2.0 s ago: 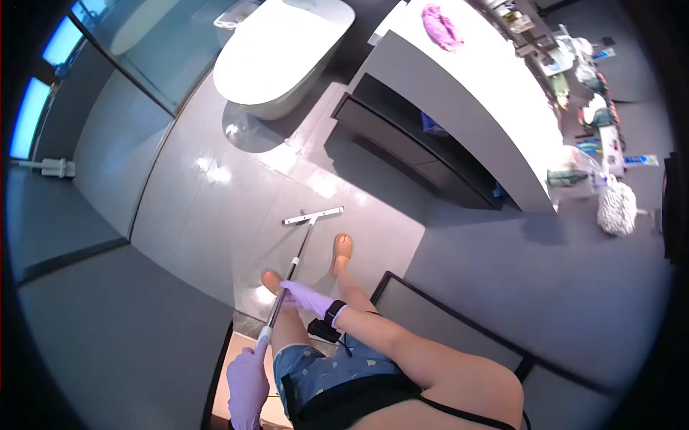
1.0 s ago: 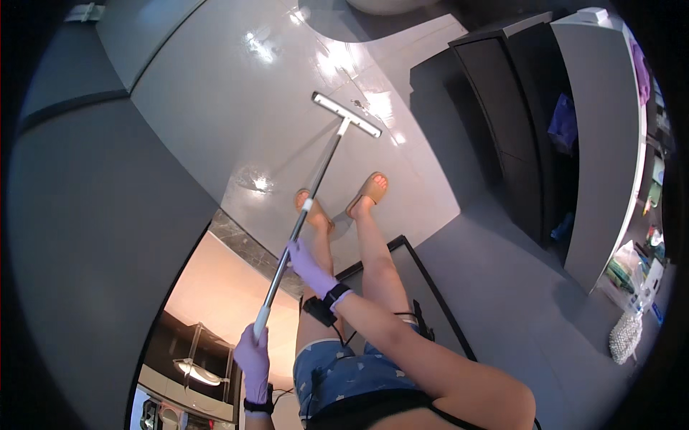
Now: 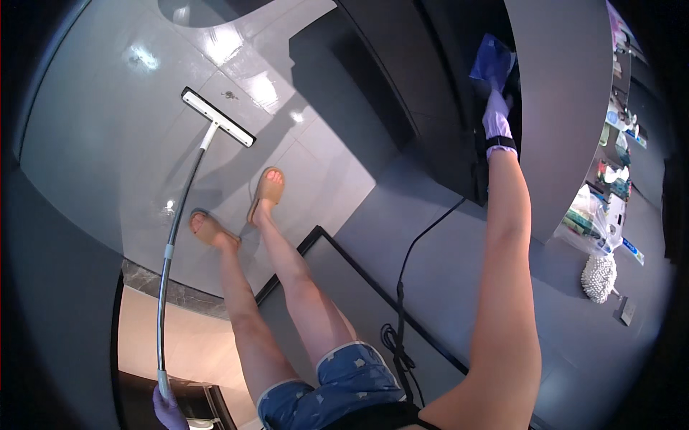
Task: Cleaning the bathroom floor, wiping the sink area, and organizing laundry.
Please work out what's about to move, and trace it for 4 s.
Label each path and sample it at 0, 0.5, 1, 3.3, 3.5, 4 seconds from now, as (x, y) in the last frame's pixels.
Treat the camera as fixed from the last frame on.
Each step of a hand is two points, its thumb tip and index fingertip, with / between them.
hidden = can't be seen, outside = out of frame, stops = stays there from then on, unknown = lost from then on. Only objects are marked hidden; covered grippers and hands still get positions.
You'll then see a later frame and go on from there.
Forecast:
long-handled floor squeegee: (169, 250) (170, 246) (172, 249) (169, 260) (180, 265) (186, 268)
purple plastic tissue pack: (492, 62) (538, 134) (622, 113) hidden hidden hidden
white tissue: hidden hidden hidden (286, 85) (277, 97) (251, 103)
left hand: (169, 391)/(157, 386) (171, 393)/(159, 389) (174, 392)/(159, 386) (160, 414)/(149, 407) (143, 412)/(136, 405) (137, 403)/(128, 393)
right hand: (490, 76)/(501, 86) (540, 166)/(557, 157) (619, 144)/(622, 142) (300, 103)/(303, 98) (267, 102)/(276, 100) (236, 104)/(244, 94)

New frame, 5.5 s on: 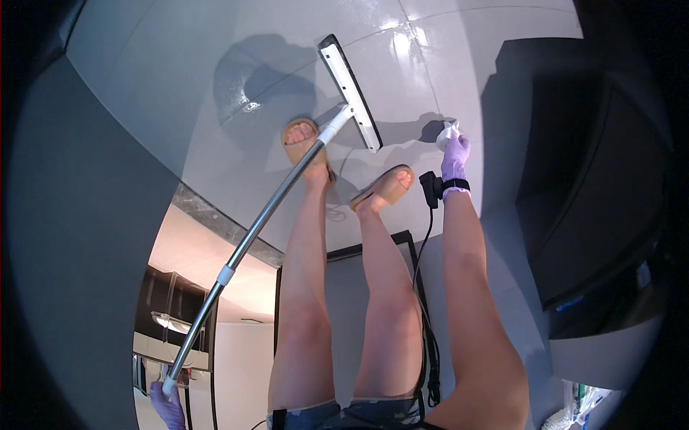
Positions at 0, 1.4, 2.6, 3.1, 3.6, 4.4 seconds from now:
long-handled floor squeegee: (250, 238) (158, 238) hidden hidden hidden hidden
white tissue: (448, 133) (458, 182) hidden hidden hidden hidden
left hand: (172, 388)/(163, 382) (159, 395)/(162, 401) unknown
right hand: (441, 124)/(445, 121) (471, 181)/(459, 164) unknown

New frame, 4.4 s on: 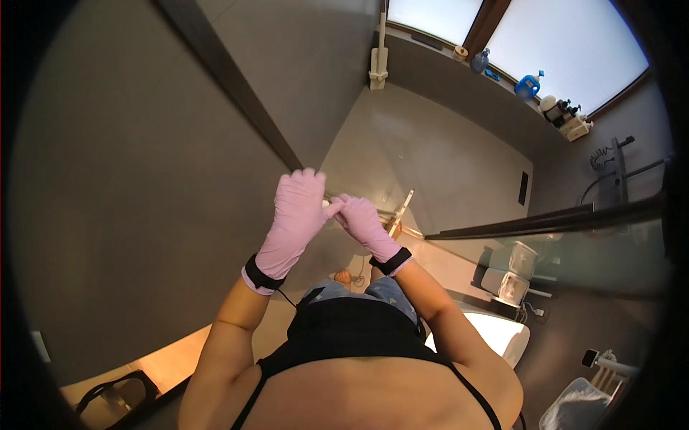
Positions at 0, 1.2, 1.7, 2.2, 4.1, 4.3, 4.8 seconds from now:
long-handled floor squeegee: (371, 220) (401, 49) (382, 41) (372, 63) hidden hidden hidden
left hand: (323, 197)/(303, 194) (339, 61)/(328, 64) (346, 62)/(336, 69) (339, 70)/(333, 83) (378, 413)/(386, 416) outside outside
right hand: (338, 211)/(338, 203) (402, 35)/(407, 36) (379, 32)/(382, 32) (365, 51)/(363, 49) (234, 379)/(230, 379) (236, 402)/(232, 401) outside

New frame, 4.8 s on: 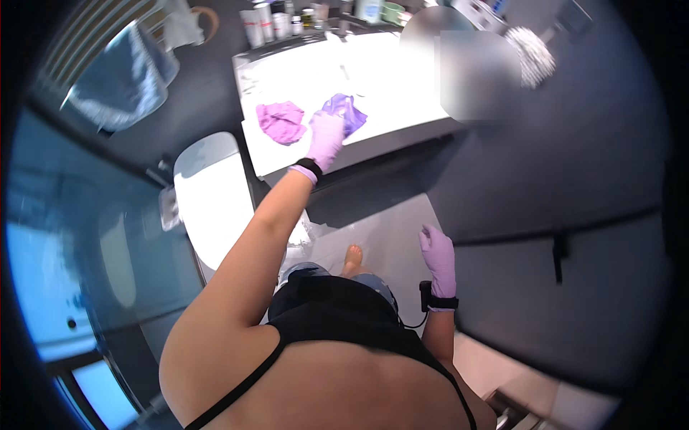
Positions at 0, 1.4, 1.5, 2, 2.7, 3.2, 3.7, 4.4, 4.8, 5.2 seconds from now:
purple plastic tissue pack: (343, 113) (166, 221) (169, 201) hidden hidden (171, 212) stops
pink-purple cleaning cloth: (281, 121) (281, 121) (281, 121) (281, 121) (281, 121) (281, 121) (273, 117) (404, 104) (309, 135) (275, 133)
left hand: (352, 138)/(352, 127) (161, 278)/(156, 277) (169, 284)/(165, 284) (191, 293)/(187, 290) (191, 297)/(187, 297) (181, 293)/(176, 291) (183, 237)/(177, 235) (214, 154)/(207, 150) (213, 99)/(257, 98) (228, 65)/(249, 64)
right hand: (425, 234)/(429, 227) (158, 221)/(155, 217) (159, 207)/(161, 204) (181, 217)/(182, 215) (167, 217)/(169, 217) (207, 197)/(209, 192) (293, 139)/(299, 136) (380, 118)/(387, 121) (317, 137)/(322, 143) (287, 143)/(293, 136)

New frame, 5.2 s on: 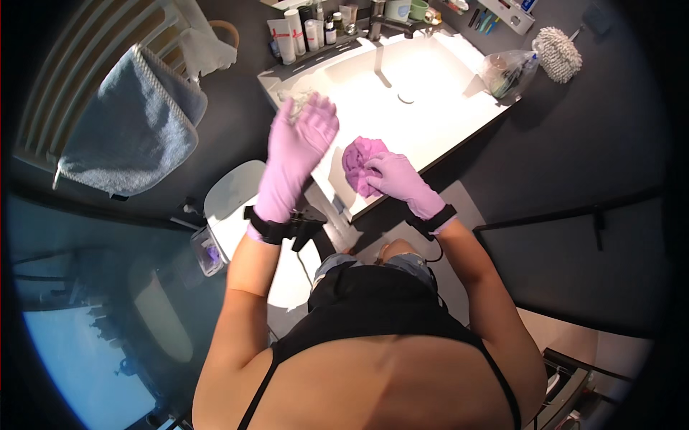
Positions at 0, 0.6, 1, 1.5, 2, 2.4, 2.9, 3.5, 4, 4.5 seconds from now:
pink-purple cleaning cloth: (363, 164) (373, 138) stops
left hand: (300, 90)/(329, 87) outside (385, 50)/(385, 55) (386, 66)/(392, 74) (387, 61)/(393, 70) (391, 65)/(396, 76) (394, 61)/(399, 73) (390, 52)/(403, 59) (413, 56)/(414, 67) (409, 60)/(410, 73)
right hand: (372, 172)/(374, 161) (429, 22)/(426, 20) (394, 11)/(390, 9) (403, 62)/(396, 71) (398, 58)/(392, 64) (405, 62)/(401, 68) (392, 60)/(390, 67) (405, 70)/(396, 70) (407, 56)/(399, 62) (403, 62)/(394, 65)

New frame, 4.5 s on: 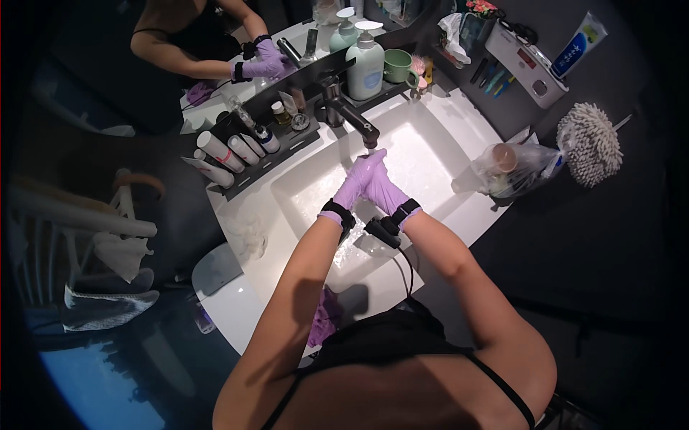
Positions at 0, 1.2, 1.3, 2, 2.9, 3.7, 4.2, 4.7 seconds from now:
left hand: (377, 149)/(379, 162) (347, 141)/(363, 139) (351, 140)/(366, 139) (332, 150)/(350, 156) (375, 134)/(386, 140) (366, 153)/(369, 165) (373, 170)/(354, 176) (354, 190)/(346, 191)
right hand: (369, 149)/(358, 156) (368, 160)/(361, 155) (370, 161)/(363, 156) (359, 147)/(356, 160) (387, 154)/(384, 150) (358, 75)/(344, 57) (367, 160)/(369, 162) (356, 196)/(364, 186)

